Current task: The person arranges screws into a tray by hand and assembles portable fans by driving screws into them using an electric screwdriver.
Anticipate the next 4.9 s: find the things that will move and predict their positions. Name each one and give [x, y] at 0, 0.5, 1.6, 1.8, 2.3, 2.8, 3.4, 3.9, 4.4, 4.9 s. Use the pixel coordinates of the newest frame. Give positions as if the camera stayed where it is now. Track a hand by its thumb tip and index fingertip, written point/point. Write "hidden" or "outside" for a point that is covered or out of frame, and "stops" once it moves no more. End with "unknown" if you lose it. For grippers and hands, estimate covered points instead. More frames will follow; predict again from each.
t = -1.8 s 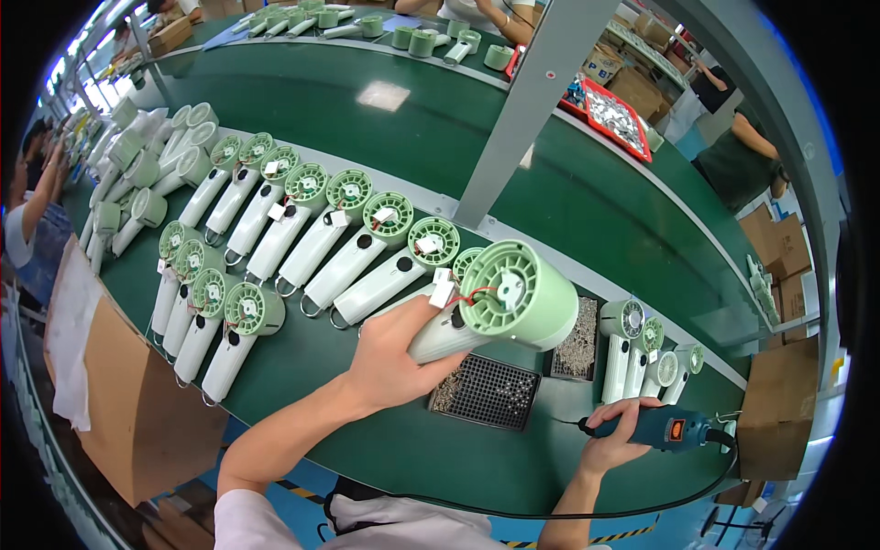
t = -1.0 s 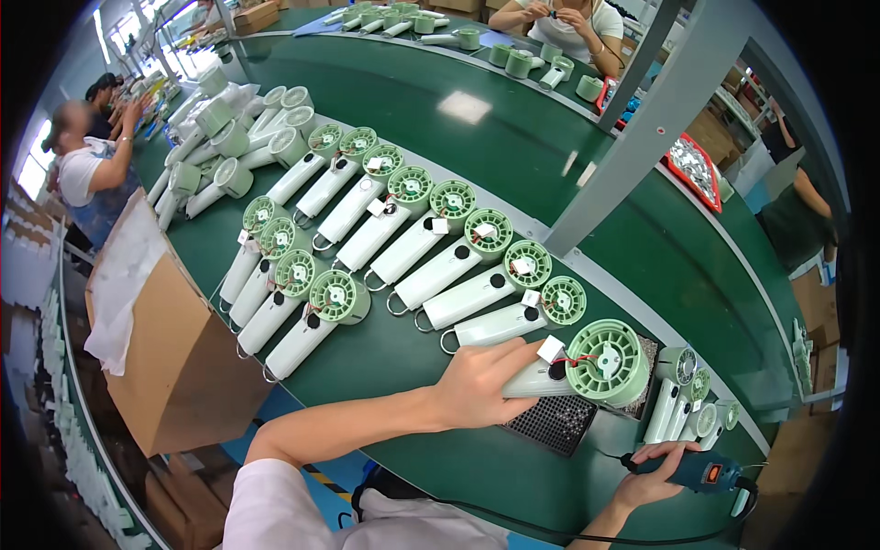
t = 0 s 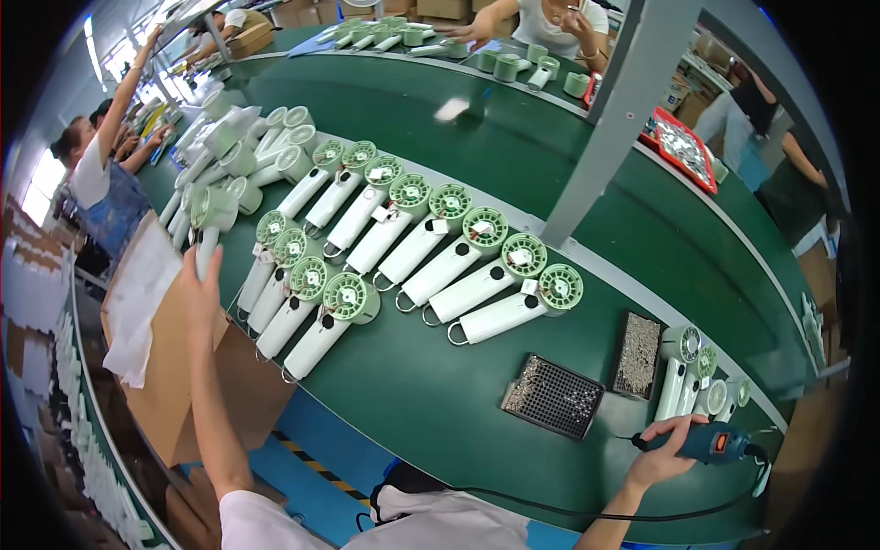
teal electric screwdriver: [707, 441] [708, 435] [701, 436] [704, 438] [702, 415] [704, 431] [703, 454] [703, 435] [696, 438] [694, 438]
green and white handheld fan: [210, 231] [239, 243] stops
left hand: [219, 252]/[205, 244] [244, 263]/[231, 254] [555, 514]/[605, 494] [574, 521]/[592, 503] [550, 461]/[584, 441] [309, 261]/[304, 212] [322, 337]/[321, 281] [236, 343]/[219, 264] [147, 424]/[78, 348] [635, 481]/[631, 456]
right hand: [686, 418]/[692, 409] [689, 414]/[695, 404] [681, 412]/[689, 409] [684, 413]/[691, 411] [679, 399]/[687, 396] [678, 409]/[688, 405] [680, 429]/[690, 424] [680, 411]/[690, 407] stops

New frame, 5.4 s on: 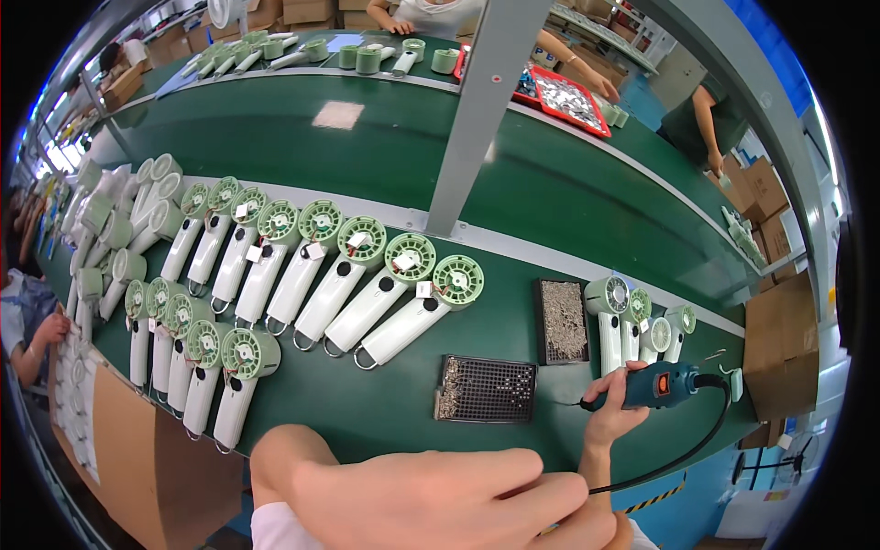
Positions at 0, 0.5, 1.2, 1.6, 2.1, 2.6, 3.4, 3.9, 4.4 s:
teal electric screwdriver: [650, 385] [677, 377] [652, 360] [660, 357] [652, 346] [647, 337] [641, 313] [641, 321] [646, 327]
green and white handheld fan: hidden hidden hidden hidden hidden hidden [108, 356] [124, 337] [131, 343]
left hand: outside/[601, 524] outside/[573, 536] [107, 289]/[102, 278] [97, 304]/[77, 292] [91, 258]/[76, 237] [86, 246]/[79, 229] [110, 382]/[93, 367] [124, 356]/[109, 341] [117, 334]/[120, 334]
right hand: [617, 370]/[630, 362] [635, 359]/[641, 348] [627, 351]/[629, 337] [633, 348]/[637, 336] [626, 340]/[629, 331] [620, 332]/[621, 324] [612, 315]/[615, 305] [614, 321]/[616, 308] [618, 324]/[622, 315]

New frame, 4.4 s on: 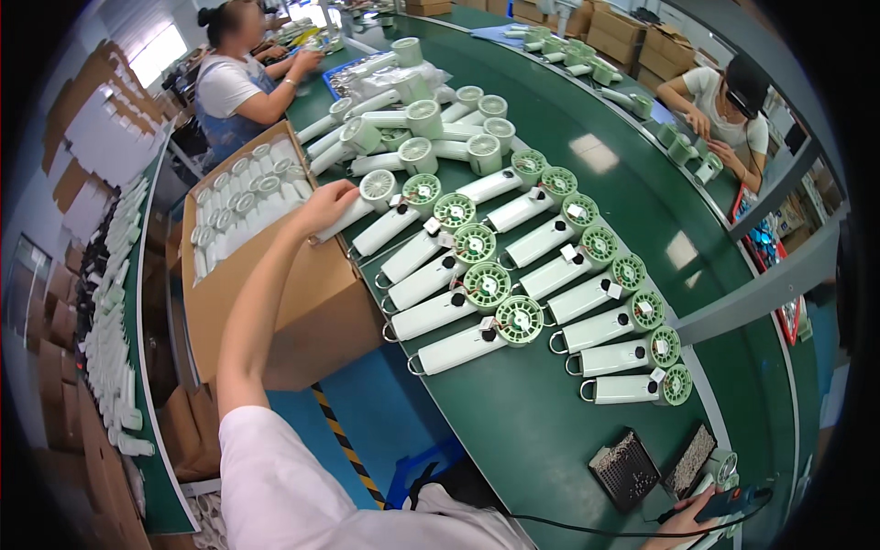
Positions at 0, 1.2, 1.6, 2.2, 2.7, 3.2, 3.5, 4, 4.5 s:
teal electric screwdriver: [723, 503] [700, 530] [696, 533] outside [703, 532] [701, 528] [701, 534] outside [667, 545]
green and white handheld fan: [357, 206] [349, 190] hidden hidden hidden hidden hidden hidden hidden
green and white handheld fan: [345, 146] [287, 101] [516, 342] [591, 472] [590, 493] [603, 488] stops
left hand: [358, 190]/[355, 192] [302, 116]/[295, 104] [484, 342]/[485, 294] [537, 489]/[545, 440] [529, 509]/[550, 484] [540, 506]/[568, 476] [549, 502]/[573, 475] stops
right hand: [714, 488]/[717, 485] [695, 507]/[703, 511] [693, 509]/[700, 511] outside/[733, 548] [702, 510]/[718, 503] [698, 501]/[712, 498] [708, 519]/[718, 511] outside/[697, 544] [662, 549]/[681, 531]

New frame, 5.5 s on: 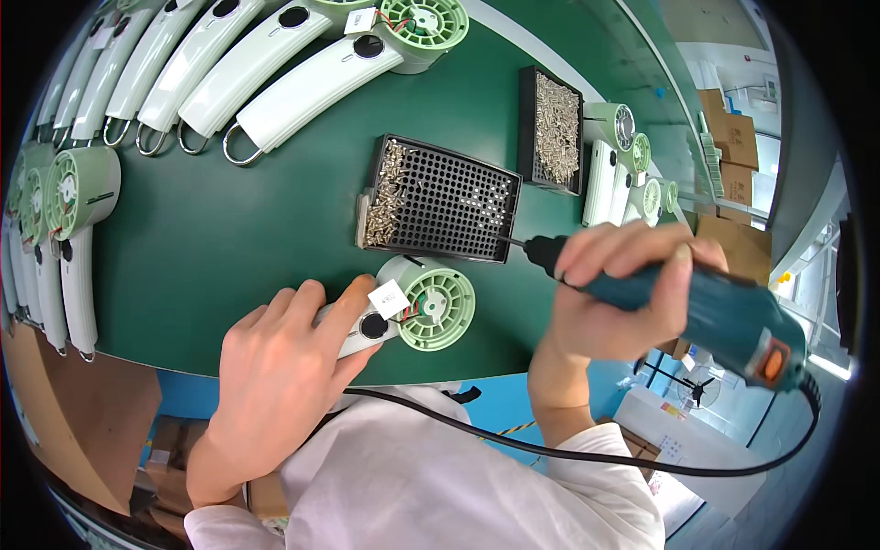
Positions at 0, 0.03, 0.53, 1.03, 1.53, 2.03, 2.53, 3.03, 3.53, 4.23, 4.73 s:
teal electric screwdriver: [694, 300] [690, 292] [673, 272] [673, 412] [617, 431] [599, 429] [694, 316] [675, 230] [693, 265] [618, 466] [582, 474]
right hand: [696, 286]/[719, 252] [683, 264]/[708, 233] [638, 220]/[662, 195] [715, 455]/[744, 378] [629, 444]/[666, 358] [562, 417]/[593, 342] [715, 300]/[727, 243] [649, 170]/[662, 146] [683, 218]/[688, 179] [634, 518]/[670, 451] [546, 487]/[596, 435]

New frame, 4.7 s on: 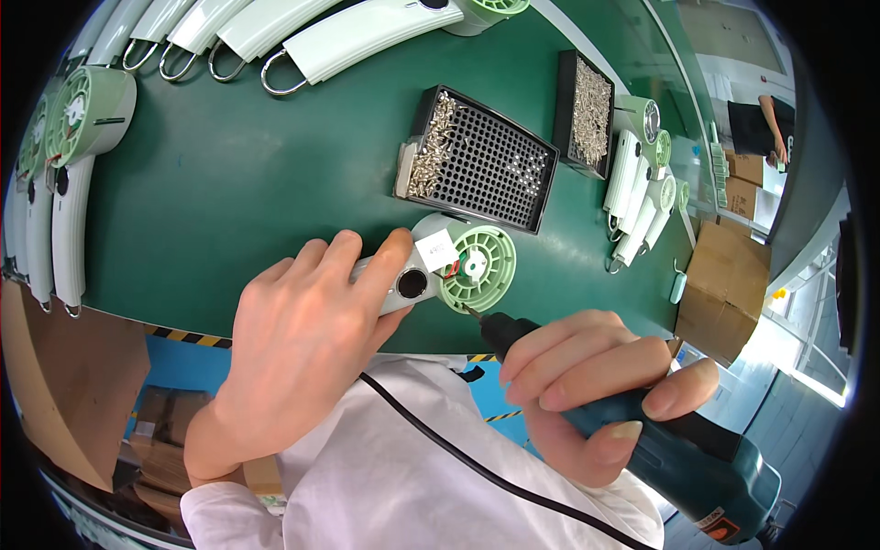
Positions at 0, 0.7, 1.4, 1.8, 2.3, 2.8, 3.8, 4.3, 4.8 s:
teal electric screwdriver: [653, 433] [710, 420] [716, 252] [714, 265] [641, 426] [577, 439] [703, 269] [686, 264] [684, 259]
green and white handheld fan: [426, 278] [416, 275] [241, 263] [236, 227] [248, 213] [251, 211] [232, 223] [134, 217] [122, 192]
left hand: [384, 311]/[396, 241] [381, 308]/[389, 242] [255, 291]/[296, 247] [279, 242]/[282, 192] [320, 226]/[306, 184] [320, 231]/[307, 189] [305, 281]/[263, 217] [161, 262]/[109, 217] [87, 239]/[47, 224]
right hand: [618, 450]/[665, 392] [744, 463]/[765, 413] [699, 202]/[706, 190] [703, 215]/[718, 203] [685, 487]/[711, 406] [595, 490]/[629, 405] [706, 235]/[700, 231] [675, 223]/[674, 224] [679, 225]/[676, 220]

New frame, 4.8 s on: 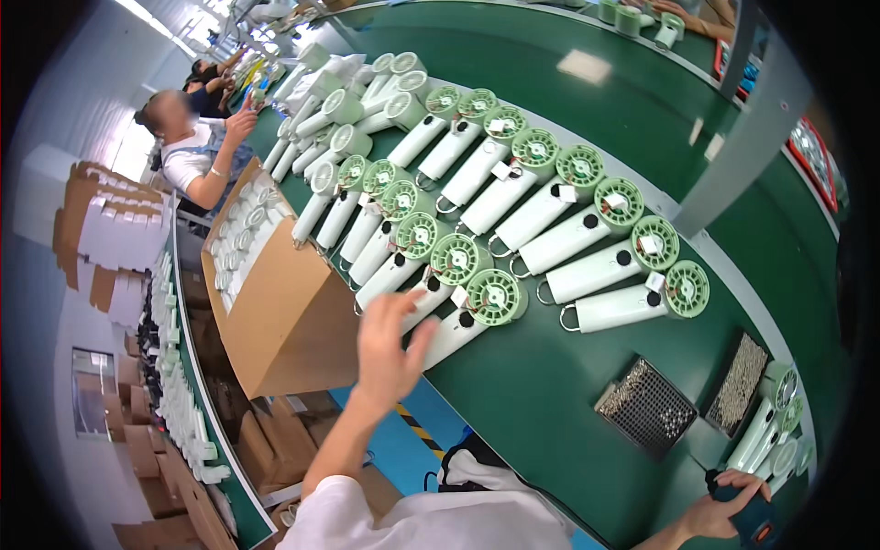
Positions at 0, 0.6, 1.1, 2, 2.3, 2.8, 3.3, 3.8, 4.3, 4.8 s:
teal electric screwdriver: [749, 510] [752, 491] [760, 496] [749, 539] [740, 519] [741, 494] [740, 488] [720, 514] [654, 529] [636, 514]
green and white handheld fan: [316, 201] [317, 196] [275, 221] [541, 444] [537, 427] [540, 428] [540, 427] [561, 441] stops
left hand: [432, 319]/[412, 291] [326, 206]/[311, 191] [282, 222]/[294, 210] [539, 462]/[528, 430] [538, 447]/[523, 429] [539, 446]/[524, 423] [538, 449]/[526, 423] [555, 460]/[551, 426] stops
right hand: [758, 480]/[762, 477] [768, 466]/[763, 470] [766, 465]/[771, 460] [773, 508]/[777, 504] [758, 501]/[777, 473] [744, 461]/[766, 445] [743, 457]/[762, 444] [738, 511]/[753, 481] outside/[688, 514] [633, 521]/[659, 493]

